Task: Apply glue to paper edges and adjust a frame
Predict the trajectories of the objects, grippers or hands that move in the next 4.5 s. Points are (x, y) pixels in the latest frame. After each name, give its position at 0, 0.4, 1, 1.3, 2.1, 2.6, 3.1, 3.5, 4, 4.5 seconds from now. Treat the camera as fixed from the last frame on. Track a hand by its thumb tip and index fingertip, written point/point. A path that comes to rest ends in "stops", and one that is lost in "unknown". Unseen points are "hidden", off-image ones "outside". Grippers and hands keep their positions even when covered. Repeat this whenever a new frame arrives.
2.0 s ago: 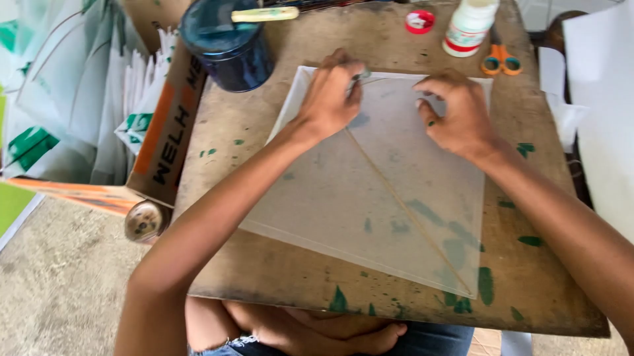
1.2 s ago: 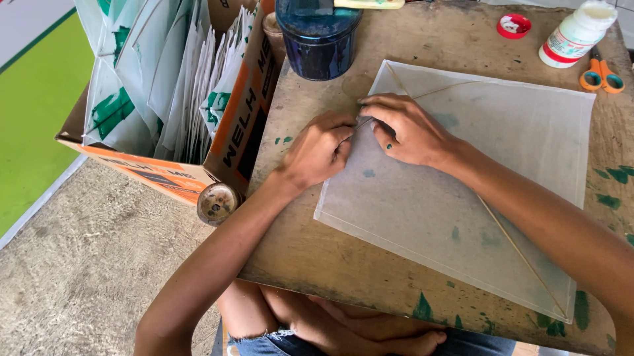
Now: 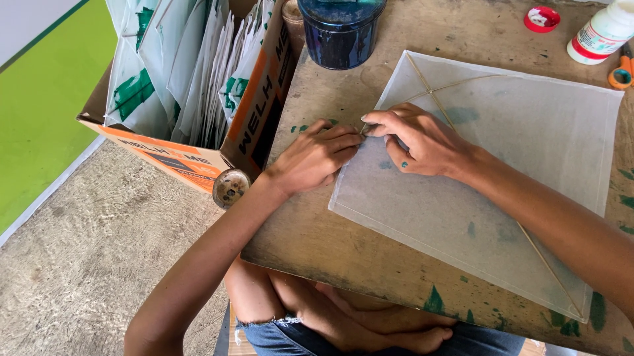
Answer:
left hand: (347, 150)/(353, 154) (345, 151)/(352, 157) (341, 160)/(344, 167) (345, 161)/(343, 169) (344, 174)/(339, 181) (338, 171)/(336, 181) (358, 121)/(369, 113) (373, 120)/(376, 113) (486, 111)/(495, 88) (534, 81)/(532, 75)
right hand: (387, 135)/(364, 117) (390, 132)/(364, 113) (384, 143)/(354, 124) (383, 145)/(353, 127) (377, 154)/(345, 137) (381, 152)/(349, 133) (436, 106)/(421, 62) (500, 112)/(491, 73) (605, 129)/(599, 89) (630, 115)/(630, 83)

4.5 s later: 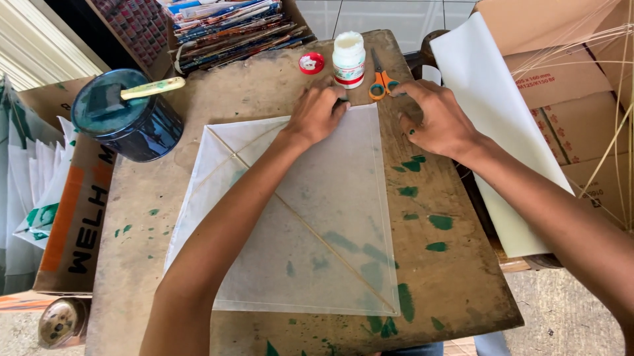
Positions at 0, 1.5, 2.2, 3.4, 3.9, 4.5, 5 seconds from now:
white glue bottle with red label: (349, 61) (349, 61) (354, 55) (358, 98) (358, 100) (343, 59) (340, 59)
translucent paper kite with bamboo frame: (294, 212) (305, 203) stops
left hand: (346, 106)/(345, 101) (351, 84)/(329, 73) (363, 80)/(341, 50) (349, 111)/(354, 76) (350, 115)/(353, 78) (356, 83)/(337, 53) (353, 80)/(335, 58)
right hand: (404, 115)/(393, 94) (399, 123)/(387, 99) (394, 106)/(392, 76) (353, 125)/(368, 113) (349, 126)/(361, 111) (380, 95)/(391, 52) (396, 107)/(374, 84)

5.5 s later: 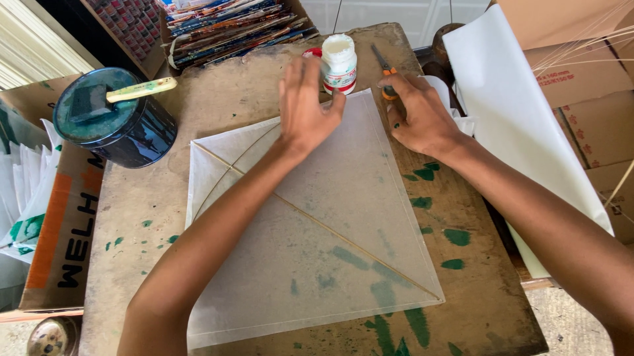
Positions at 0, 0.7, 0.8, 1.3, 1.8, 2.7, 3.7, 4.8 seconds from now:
left hand: (334, 93)/(327, 73) (352, 119)/(340, 100) (357, 120)/(352, 105) (354, 122)/(368, 109) (354, 120)/(367, 109) (348, 118)/(365, 108) stops
right hand: (400, 111)/(381, 84) (400, 110)/(379, 94) (396, 115)/(375, 96) (397, 109)/(376, 93) (397, 109)/(376, 89) (397, 109)/(377, 91) (402, 118)/(382, 102) (401, 115)/(378, 82)

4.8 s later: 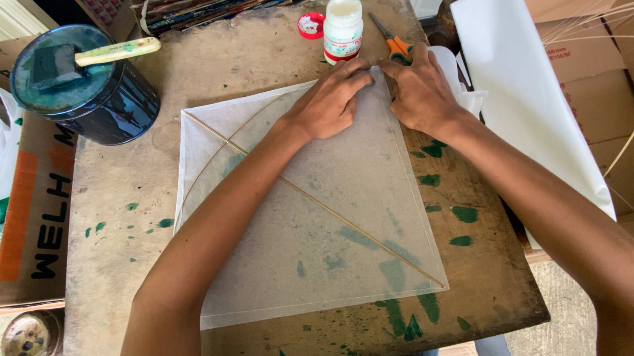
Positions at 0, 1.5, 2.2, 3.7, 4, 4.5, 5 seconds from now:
white glue bottle with red label: (343, 32) (343, 32) (343, 32) (357, 85) (357, 124) (361, 126) (349, 71)
left hand: (348, 94)/(371, 83) (351, 93)/(374, 75) (350, 93)/(371, 75) (371, 111)/(341, 69) (359, 142)/(338, 106) (364, 140)/(349, 109) (353, 105)/(326, 66)
right hand: (404, 94)/(380, 58) (410, 108)/(385, 70) (416, 119)/(385, 91) (361, 118)/(367, 84) (352, 154)/(362, 127) (357, 156)/(363, 134) (380, 109)/(394, 51)

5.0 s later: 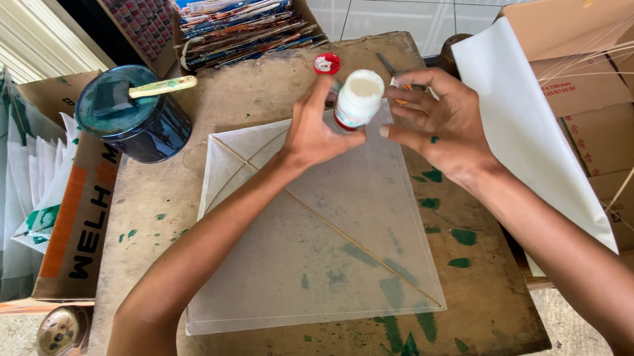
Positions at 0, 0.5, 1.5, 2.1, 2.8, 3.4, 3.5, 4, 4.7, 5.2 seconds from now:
white glue bottle with red label: (358, 100) (344, 68) (347, 72) stops
left hand: (361, 129)/(338, 95) (358, 88)/(332, 60) (372, 139)/(386, 120) (372, 133)/(386, 124) (373, 135)/(385, 125) (376, 137)/(379, 127) (374, 136)/(380, 125) (373, 140)/(384, 125) (374, 138)/(388, 121) (370, 149)/(391, 134)
right hand: (382, 131)/(393, 83) (397, 126)/(397, 82) (415, 135)/(397, 114) (417, 139)/(394, 115) (417, 140)/(395, 119) (430, 165)/(400, 145) (433, 167)/(399, 147) (416, 148)/(399, 133) (425, 130)/(405, 105) (421, 156)/(401, 140)

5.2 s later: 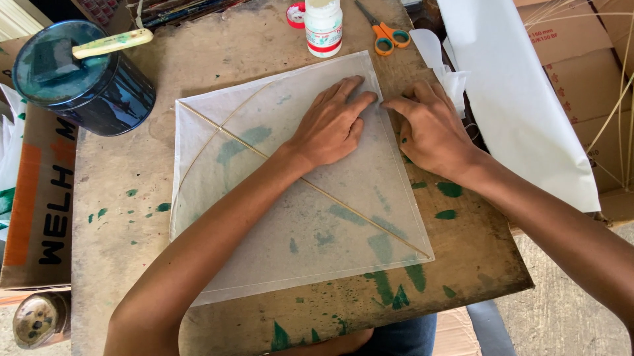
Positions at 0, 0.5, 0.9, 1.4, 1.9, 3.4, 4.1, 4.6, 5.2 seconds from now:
white glue bottle with red label: (323, 26) (323, 26) (323, 26) (322, 25) (328, 33) (308, 18) stops
left hand: (354, 116)/(376, 98) (356, 119)/(373, 96) (348, 109)/(356, 88) (344, 47)/(305, 20) (348, 53)/(314, 10) (326, 30)/(300, 9) (352, 104)/(369, 90) (352, 107)/(370, 95) (352, 108)/(370, 96)
right hand: (407, 120)/(386, 104) (417, 140)/(384, 116) (425, 119)/(397, 82) (330, 43)/outside (330, 57)/(333, 20) (386, 80)/(380, 29) (415, 114)/(393, 95) (405, 109)/(387, 94) (405, 110)/(385, 93)

